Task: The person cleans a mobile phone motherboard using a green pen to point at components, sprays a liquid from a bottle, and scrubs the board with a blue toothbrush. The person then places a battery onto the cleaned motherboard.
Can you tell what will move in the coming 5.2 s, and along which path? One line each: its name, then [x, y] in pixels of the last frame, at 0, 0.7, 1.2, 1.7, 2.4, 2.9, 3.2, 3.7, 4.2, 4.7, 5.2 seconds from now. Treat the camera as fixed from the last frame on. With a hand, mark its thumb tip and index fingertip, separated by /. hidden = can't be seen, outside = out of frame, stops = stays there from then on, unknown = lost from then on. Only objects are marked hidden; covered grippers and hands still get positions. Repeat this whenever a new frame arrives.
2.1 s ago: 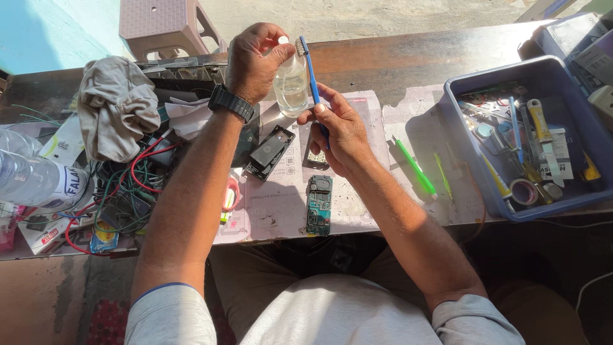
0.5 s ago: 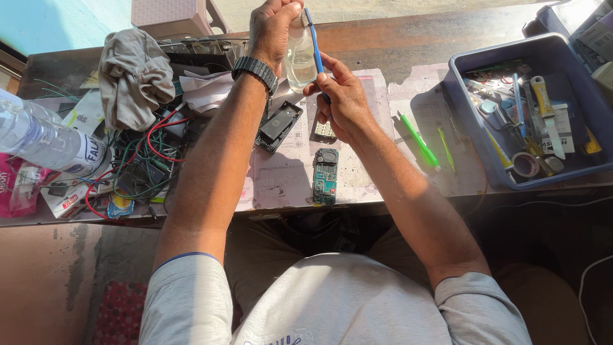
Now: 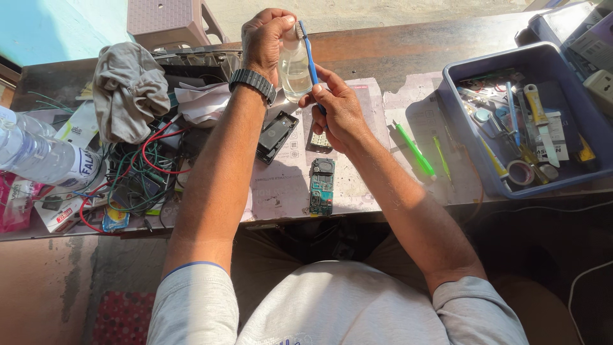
small clear plastic bottle with white cap: [294, 67] hidden hidden hidden [305, 94] hidden hidden hidden hidden hidden hidden
blue toothbrush: [312, 69] [388, 130] [384, 162] [389, 161] [377, 176] [356, 184] [356, 190] [366, 180] [360, 182] [360, 187] [364, 182]
green phone motherboard: [322, 187] [322, 187] [329, 177] [322, 170] [315, 168] [316, 171] [316, 171] [323, 170] [323, 171] [326, 175] [327, 178]
left hand: [289, 22]/[294, 20] [323, 149]/[307, 130] [340, 186]/[320, 163] [330, 171]/[324, 163] [319, 165]/[331, 149] [321, 172]/[327, 152] [323, 169]/[328, 151] [327, 180]/[332, 162] [327, 181]/[334, 173] [325, 188]/[335, 174] [325, 191]/[337, 180]
right hand: [315, 86]/[309, 67] [398, 134]/[385, 129] [393, 178]/[385, 164] [401, 183]/[389, 170] [384, 197]/[383, 176] [360, 202]/[358, 184] [359, 206]/[358, 186] [375, 197]/[372, 180] [374, 195]/[363, 181] stops

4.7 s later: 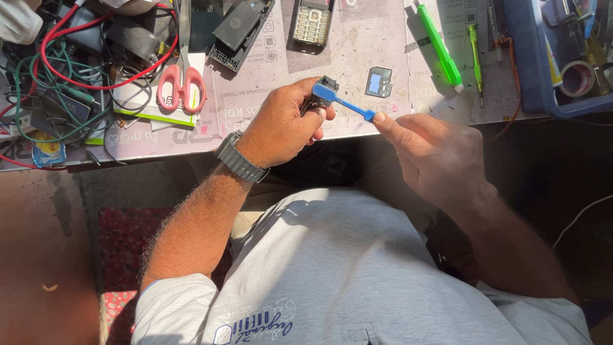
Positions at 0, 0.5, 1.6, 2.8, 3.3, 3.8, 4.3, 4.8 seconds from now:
blue toothbrush: [370, 115] [376, 108] [381, 102] [385, 107] [380, 118] [360, 122] [348, 116] [345, 119]
green phone motherboard: [318, 98] [320, 102] [314, 118] [307, 111] [299, 99] [311, 98] stops
left hand: [319, 112]/[333, 88] [319, 117]/[336, 97] [318, 122]/[339, 104] [312, 105]/[325, 85] [255, 53]/[320, 60] [260, 58]/[325, 50] [253, 56]/[324, 55] [250, 51]/[322, 49]
right hand: [388, 129]/[374, 113] [391, 125]/[381, 108] [396, 128]/[388, 103] [393, 130]/[394, 110] [386, 138]/[391, 117] [369, 138]/[363, 116] [364, 134]/[352, 114] [360, 137]/[352, 116]

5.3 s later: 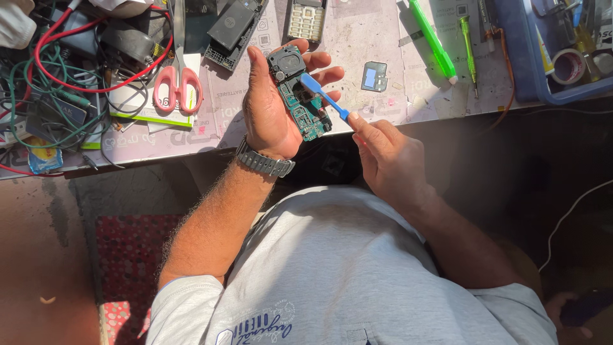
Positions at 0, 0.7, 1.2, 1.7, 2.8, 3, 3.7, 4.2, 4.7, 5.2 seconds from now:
blue toothbrush: [345, 115] [337, 123] [341, 140] [345, 128] [343, 127] [340, 127] [343, 131] [345, 130] [348, 139] [365, 122]
green phone motherboard: [300, 93] [297, 92] [296, 89] [298, 91] [294, 89] [295, 91] [294, 91] [293, 89] stops
left hand: [247, 52]/[305, 44] [243, 52]/[304, 43] [241, 49]/[303, 41] [249, 41]/[310, 46] [254, 38]/[313, 50] [254, 38]/[313, 51] [256, 38]/[313, 56] [253, 38]/[310, 53] [251, 36]/[301, 49] [248, 38]/[302, 44]
right hand: [357, 138]/[350, 114] [349, 145]/[342, 123] [355, 155]/[344, 136] [359, 143]/[348, 126] [360, 138]/[349, 128] [357, 138]/[347, 125] [364, 144]/[351, 132] [363, 144]/[350, 131] [366, 152]/[355, 139] [380, 139]/[373, 119]

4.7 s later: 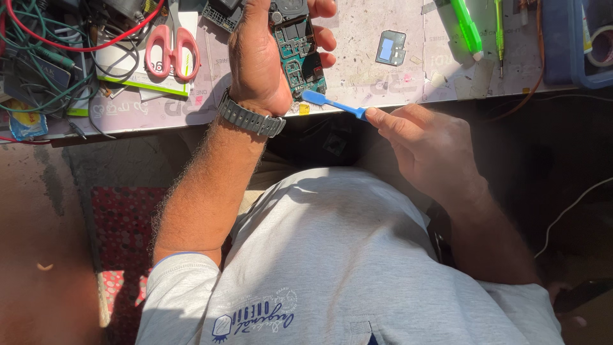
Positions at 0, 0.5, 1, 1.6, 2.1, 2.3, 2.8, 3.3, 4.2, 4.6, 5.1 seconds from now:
blue toothbrush: [360, 113] [381, 93] [357, 81] [352, 73] [357, 77] [361, 73] [415, 60] [359, 64] [352, 13] [283, 63] [415, 69]
green phone motherboard: [297, 48] [297, 49] [301, 52] [297, 51] [297, 55] [295, 56] [293, 59] [291, 63] [326, 92] [320, 96] [281, 79]
left hand: outside/[313, 3] outside outside outside outside/[312, 5] outside/[310, 3] [272, 8]/outside [268, 18]/[287, 11] [246, 38]/[314, 33] [336, 111]/[363, 85] [305, 81]/[304, 50]
right hand: [379, 127]/[367, 113] [395, 114]/[391, 90] [369, 99]/[360, 76] [366, 96]/[357, 73] [365, 98]/[360, 75] [369, 94]/[366, 76] [403, 89]/[414, 65] [351, 99]/[346, 77] [367, 73]/[359, 24] [340, 70]/[306, 36] [421, 83]/[422, 42]

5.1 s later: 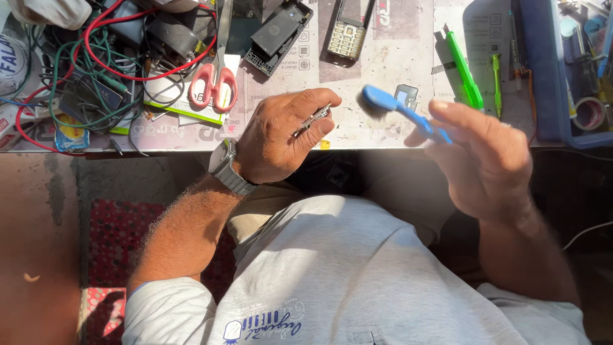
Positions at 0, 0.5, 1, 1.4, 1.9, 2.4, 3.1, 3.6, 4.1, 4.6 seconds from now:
blue toothbrush: [426, 126] [375, 155] [375, 151] [409, 123] [365, 116] [363, 116] [376, 118] [388, 148] [394, 154] [381, 174]
green phone motherboard: [310, 122] [310, 133] [314, 136] [327, 139] [312, 137] [311, 139] [312, 140] [328, 146] [326, 141] [322, 150]
left hand: [331, 125]/[333, 100] [326, 129]/[326, 103] [321, 133]/[328, 100] [322, 127]/[333, 105] [331, 134]/[329, 122] [333, 135]/[332, 120] [335, 135]/[331, 120] [323, 126]/[330, 110] [320, 123]/[341, 103] [321, 133]/[349, 107]
right hand: [429, 136]/[434, 106] [384, 166]/[381, 150] [380, 164]/[380, 147] [401, 152]/[397, 130] [358, 151]/[353, 129] [354, 155]/[351, 132] [386, 149]/[366, 131] [393, 176]/[382, 154] [400, 177]/[394, 150] [382, 184]/[385, 168]

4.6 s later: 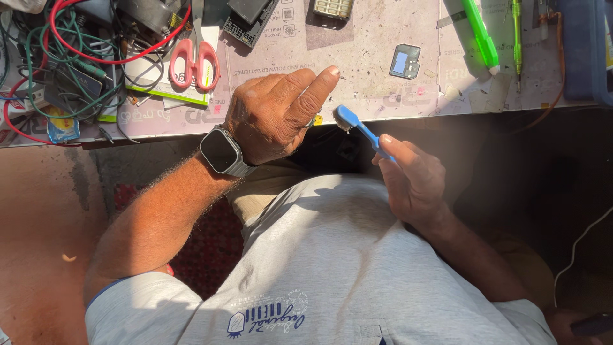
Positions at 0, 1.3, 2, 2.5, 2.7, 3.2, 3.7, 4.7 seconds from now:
blue toothbrush: [379, 146] [370, 138] [371, 136] [371, 135] [369, 134] [371, 129] outside outside
green phone motherboard: [310, 123] [313, 117] [313, 117] [314, 117] [315, 116] [317, 106] [288, 62] [332, 51]
left hand: [310, 104]/[336, 71] [321, 105]/[340, 62] [321, 106]/[339, 60] [322, 107]/[340, 61] [321, 107]/[339, 61] [321, 97]/[337, 55] [300, 28]/outside [243, 8]/[296, 1]
right hand: [382, 157]/[383, 139] [374, 149]/[374, 133] [376, 147]/[378, 133] [376, 145]/[378, 131] [376, 146]/[377, 132] [373, 140]/[376, 122] outside [354, 76]/[365, 51]

